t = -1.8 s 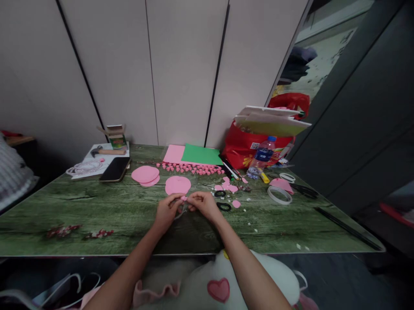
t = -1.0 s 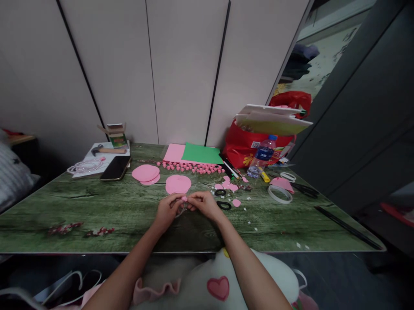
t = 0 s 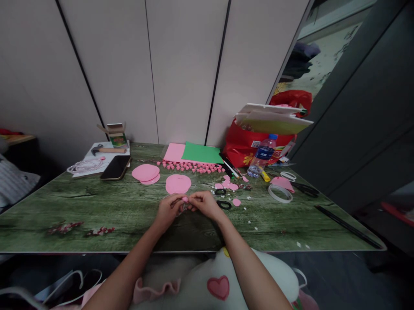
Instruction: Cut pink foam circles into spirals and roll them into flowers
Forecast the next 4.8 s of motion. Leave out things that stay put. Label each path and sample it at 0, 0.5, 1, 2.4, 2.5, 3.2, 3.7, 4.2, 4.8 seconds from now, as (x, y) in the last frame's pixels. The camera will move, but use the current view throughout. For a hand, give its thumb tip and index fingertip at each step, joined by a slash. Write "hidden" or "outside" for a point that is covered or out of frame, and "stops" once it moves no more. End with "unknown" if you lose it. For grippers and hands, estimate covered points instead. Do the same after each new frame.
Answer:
right hand: (187, 200)/(185, 203) (186, 200)/(186, 204) (186, 200)/(186, 204) (189, 198)/(189, 202) (195, 192)/(194, 198) (190, 199)/(187, 196) (188, 202)/(186, 200) (190, 199)/(186, 199) (190, 198)/(186, 198)

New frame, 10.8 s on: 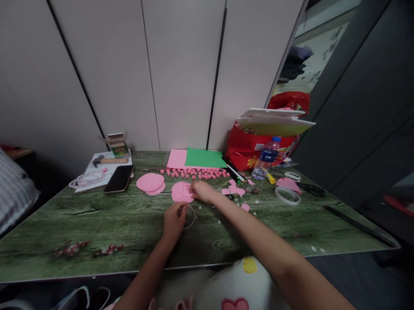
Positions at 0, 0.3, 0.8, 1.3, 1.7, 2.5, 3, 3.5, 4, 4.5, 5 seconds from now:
pink foam circle cut into a spiral: (183, 191) (187, 184) (187, 195) (192, 210) (192, 214) (194, 218) (194, 218) (196, 220) stops
left hand: (187, 207)/(189, 205) (182, 197)/(184, 199) (171, 194)/(189, 191) (191, 200)/(193, 199) (193, 204)/(193, 199) (196, 207)/(194, 202) (191, 203)/(191, 203) (194, 205)/(194, 210) (192, 205)/(192, 205) (194, 205)/(193, 210) (194, 207)/(194, 210)
right hand: (194, 197)/(192, 194) (196, 184)/(195, 182) (201, 201)/(199, 198) (202, 188)/(199, 192) (195, 204)/(193, 199) (192, 200)/(193, 202) (193, 198)/(192, 199) (196, 197)/(195, 198) (213, 187)/(213, 191) (195, 205)/(192, 203) (196, 208)/(192, 205)

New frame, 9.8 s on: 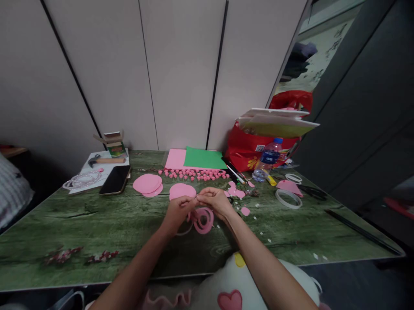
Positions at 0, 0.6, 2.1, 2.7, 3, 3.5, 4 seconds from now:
pink foam circle cut into a spiral: (202, 218) (196, 214) (200, 207) (204, 207) (198, 209) (201, 207) (201, 207)
left hand: (200, 201)/(202, 205) (180, 197)/(181, 203) (188, 187)/(191, 197) (200, 190)/(199, 191) (185, 191)/(184, 193) (195, 187)/(194, 187) (207, 236)/(200, 240)
right hand: (199, 198)/(200, 195) (183, 196)/(181, 192) (189, 190)/(191, 186) (202, 189)/(202, 186) (184, 192)/(187, 188) (198, 184)/(199, 181) (200, 183)/(201, 181)

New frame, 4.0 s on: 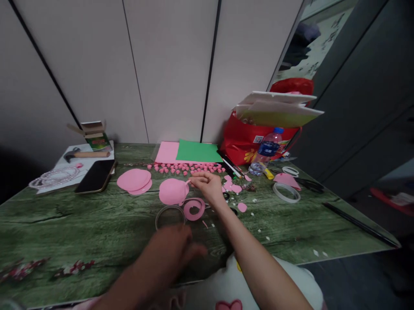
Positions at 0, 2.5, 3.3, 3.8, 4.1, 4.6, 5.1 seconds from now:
left hand: (200, 242)/(191, 246) (150, 228)/(138, 206) (194, 182)/(191, 185) (190, 188)/(190, 190) (191, 185)/(190, 188) stops
right hand: (192, 180)/(193, 177) (190, 182)/(192, 179) (193, 183)/(196, 177) (188, 192)/(191, 184) (195, 186)/(193, 179) stops

